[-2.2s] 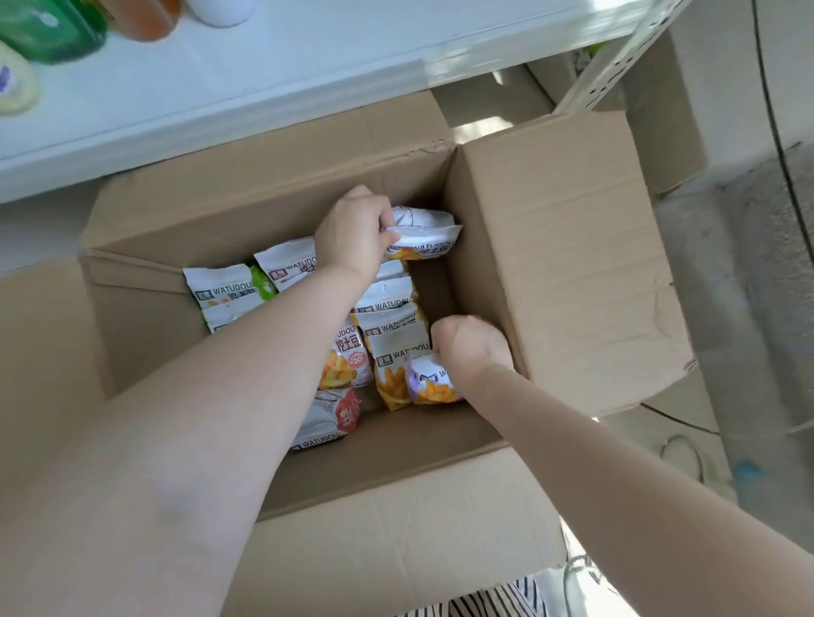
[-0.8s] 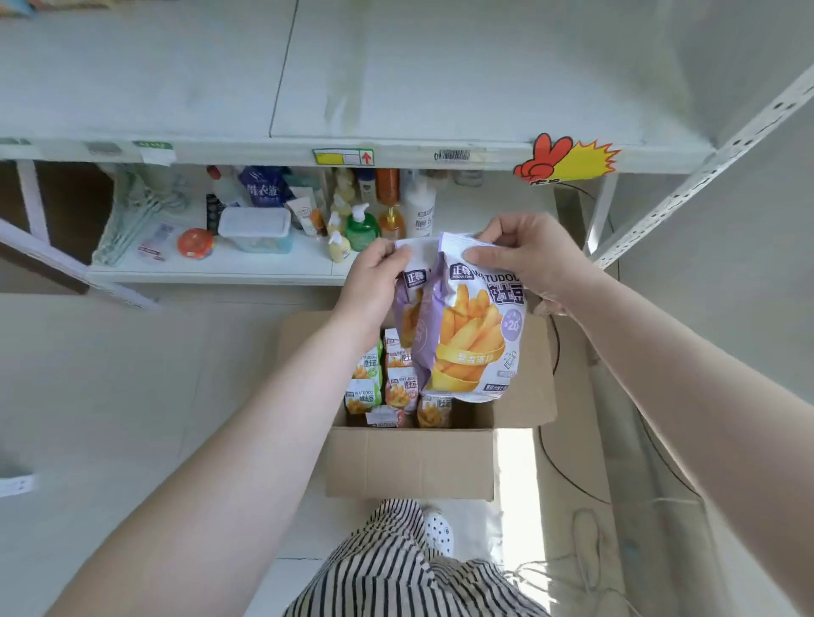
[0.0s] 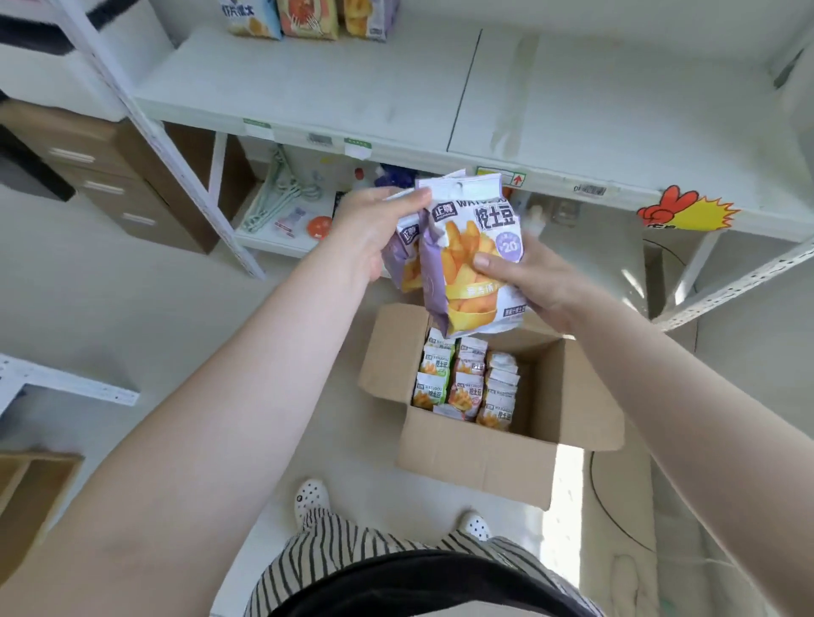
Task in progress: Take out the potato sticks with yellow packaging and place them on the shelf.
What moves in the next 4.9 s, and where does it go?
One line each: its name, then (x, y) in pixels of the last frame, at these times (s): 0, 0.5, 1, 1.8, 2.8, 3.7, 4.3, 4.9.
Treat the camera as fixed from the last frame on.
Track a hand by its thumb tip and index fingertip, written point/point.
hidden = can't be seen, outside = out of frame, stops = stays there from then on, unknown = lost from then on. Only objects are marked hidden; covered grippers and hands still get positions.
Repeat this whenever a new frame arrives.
purple potato stick bag: (407, 248) (192, 202) (237, 104) (287, 29) (325, 56) (333, 25) (333, 7) (336, 2)
purple potato stick bag: (471, 257) (234, 196) (265, 96) (297, 24) (360, 61) (336, 65) (334, 62) (335, 54)
left hand: (431, 203)/(423, 207) (204, 145)/(205, 153) (235, 89)/(249, 86) (279, 18)/(293, 15) (318, 70)/(324, 53) (314, 5)/(332, 22) (319, 32)/(329, 32) (321, 25)/(330, 22)
right hand: (463, 264)/(469, 230) (202, 209)/(247, 188) (241, 86)/(271, 104) (274, 5)/(306, 40) (331, 65)/(381, 66) (317, 82)/(357, 64) (319, 85)/(364, 56) (325, 85)/(363, 44)

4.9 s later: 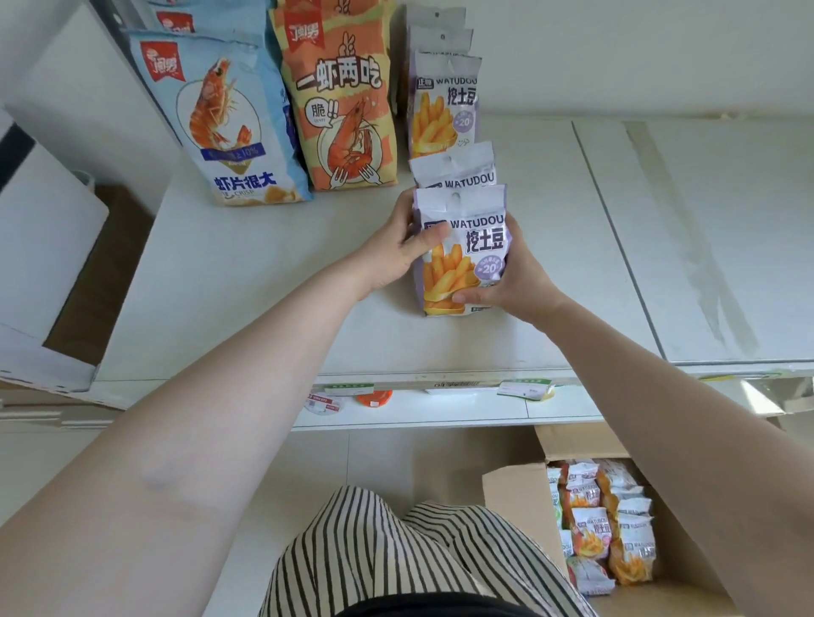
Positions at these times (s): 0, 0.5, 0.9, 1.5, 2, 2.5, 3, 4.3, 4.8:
purple potato stick bag: (453, 172) (464, 114) (451, 93) (441, 91) (443, 94) (437, 94) (438, 92) (430, 96) (431, 91)
purple potato stick bag: (459, 249) (461, 192) (448, 170) (447, 166) (442, 170) (438, 167) (437, 163) (434, 164) (430, 168)
left hand: (451, 225)/(435, 196) (452, 158)/(451, 136) (436, 141)/(429, 110) (442, 124)/(425, 114) (429, 135)/(425, 117) (426, 134)/(418, 114) (434, 143)/(413, 109) (430, 145)/(412, 122) (402, 211)/(370, 180)
right hand: (454, 302)/(487, 215) (454, 242)/(483, 166) (444, 220)/(465, 149) (444, 216)/(457, 147) (432, 222)/(458, 155) (434, 220)/(470, 145) (424, 213)/(476, 141) (423, 207)/(470, 145) (448, 248)/(485, 199)

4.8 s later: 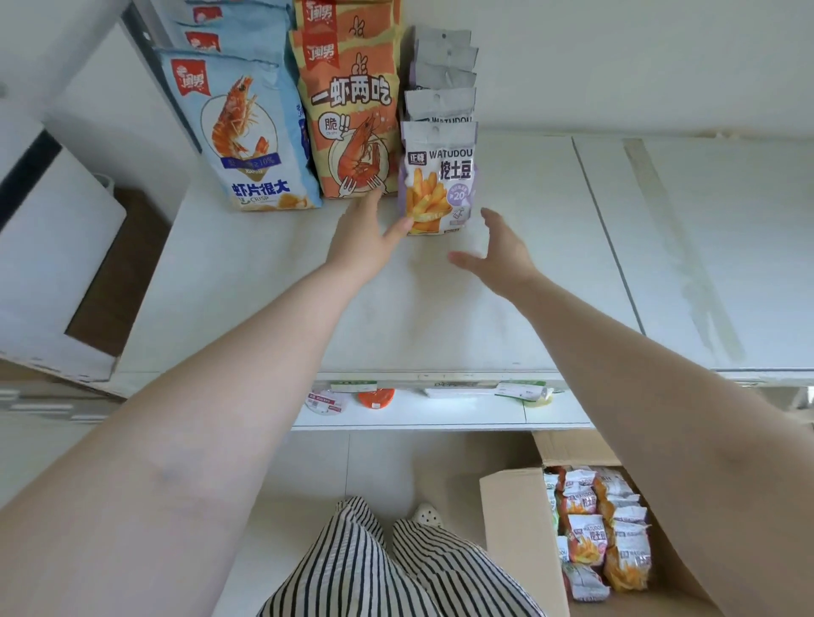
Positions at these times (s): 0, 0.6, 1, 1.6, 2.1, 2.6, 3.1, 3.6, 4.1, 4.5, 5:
yellow potato stick bag: (630, 528) (630, 528) (630, 528) (630, 528) (630, 528) (630, 528) (630, 528) (630, 528) (632, 532) (642, 539) (633, 536)
yellow potato stick bag: (628, 560) (628, 560) (628, 560) (628, 560) (628, 560) (628, 560) (628, 560) (628, 560) (633, 565) (634, 572) (639, 575)
left hand: (408, 219)/(378, 190) (382, 500)/(388, 424) outside outside outside outside (739, 607)/(713, 556) (640, 553)/(618, 527) (633, 534)/(621, 531) (639, 538)/(631, 534) (634, 532)/(622, 526)
right hand: (450, 255)/(486, 210) (451, 523)/(465, 452) outside outside outside outside outside/(771, 586) (660, 574)/(664, 549) (641, 559)/(646, 555) (649, 568)/(651, 562) (652, 567)/(652, 566)

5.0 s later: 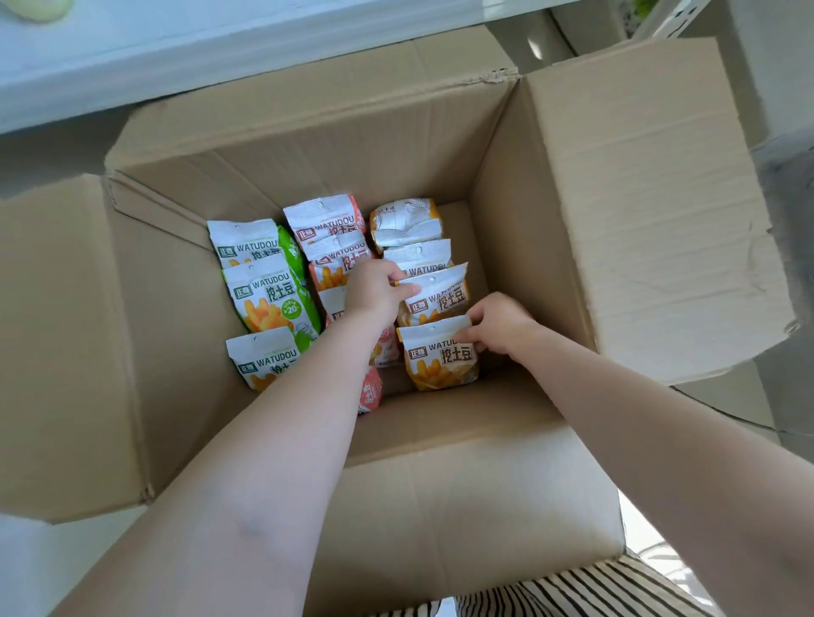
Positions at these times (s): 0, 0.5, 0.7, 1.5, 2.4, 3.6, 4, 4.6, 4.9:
yellow potato stick bag: (434, 295) (305, 219) hidden hidden hidden hidden hidden hidden hidden
left hand: (416, 285)/(402, 282) (222, 186)/(208, 200) unknown
right hand: (452, 338)/(459, 336) (459, 287)/(499, 322) unknown

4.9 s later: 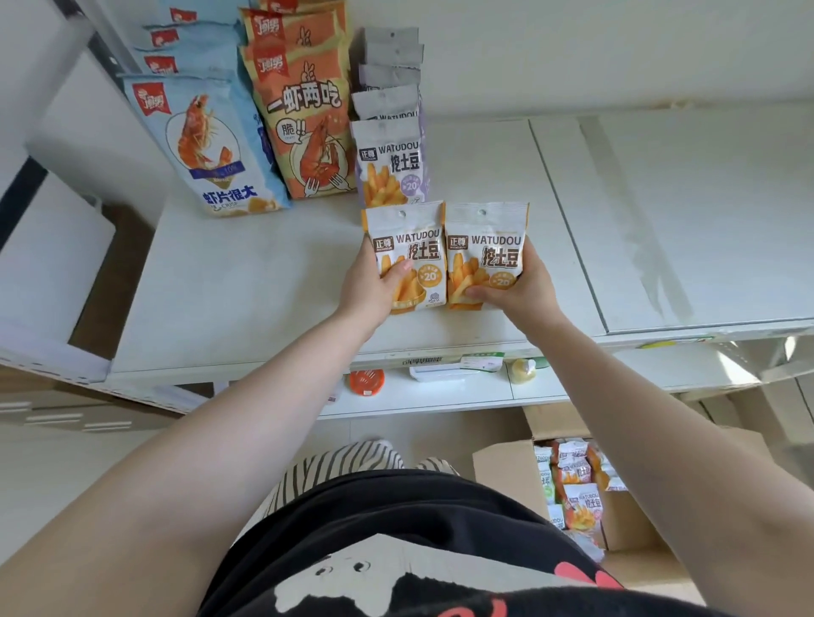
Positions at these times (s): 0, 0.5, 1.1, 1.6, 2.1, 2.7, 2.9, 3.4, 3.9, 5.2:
yellow potato stick bag: (407, 257) (410, 249) (474, 204) (473, 203) (477, 197) (474, 192) (475, 190) (518, 121) (498, 85) (465, 39)
yellow potato stick bag: (485, 254) (506, 251) (489, 270) (477, 268) (477, 263) (481, 256) (481, 251) (511, 185) (492, 145) (460, 96)
left hand: (408, 262)/(394, 236) (409, 262)/(387, 226) (477, 168)/(460, 178) (465, 230)/(454, 188) (466, 217)/(453, 209) (470, 211)/(443, 184) (461, 224)/(462, 225) (500, 179)/(493, 142) (484, 132)/(477, 71) (453, 89)/(448, 34)
right hand: (469, 298)/(492, 245) (492, 296)/(508, 253) (492, 316)/(506, 241) (475, 310)/(491, 238) (474, 302)/(491, 233) (479, 295)/(499, 224) (474, 293)/(498, 220) (499, 216)/(518, 166) (488, 173)/(498, 141) (449, 140)/(480, 86)

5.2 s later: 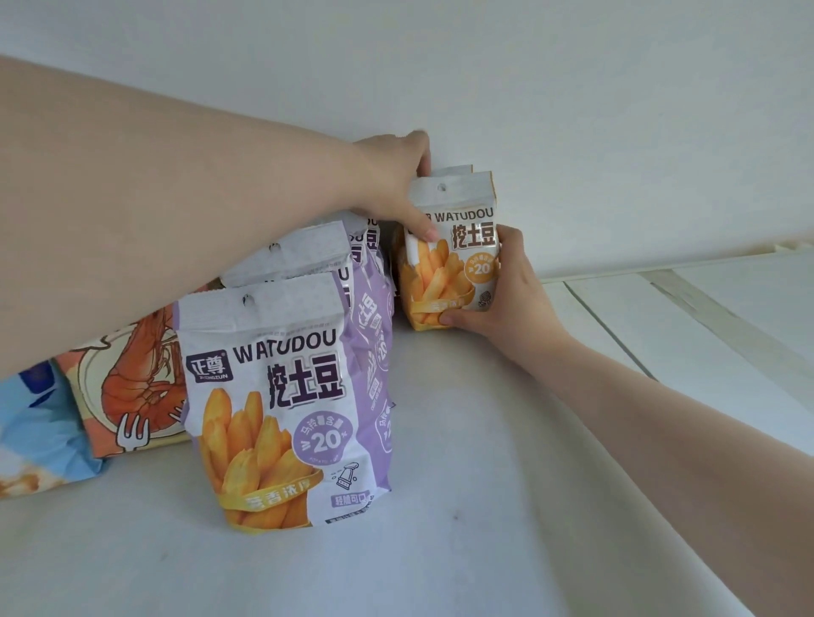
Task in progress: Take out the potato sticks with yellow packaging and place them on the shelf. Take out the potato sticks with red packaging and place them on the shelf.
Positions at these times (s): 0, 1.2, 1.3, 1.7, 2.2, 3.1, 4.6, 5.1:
left hand: (435, 242)/(419, 175) (438, 253)/(426, 176) (442, 255)/(431, 172) (443, 247)/(433, 170) (422, 269)/(424, 180) (428, 260)/(426, 158) unknown
right hand: (439, 320)/(480, 237) (438, 309)/(489, 232) (440, 309)/(495, 232) (472, 256)/(484, 252) (424, 305)/(465, 257) (446, 291)/(505, 233) unknown

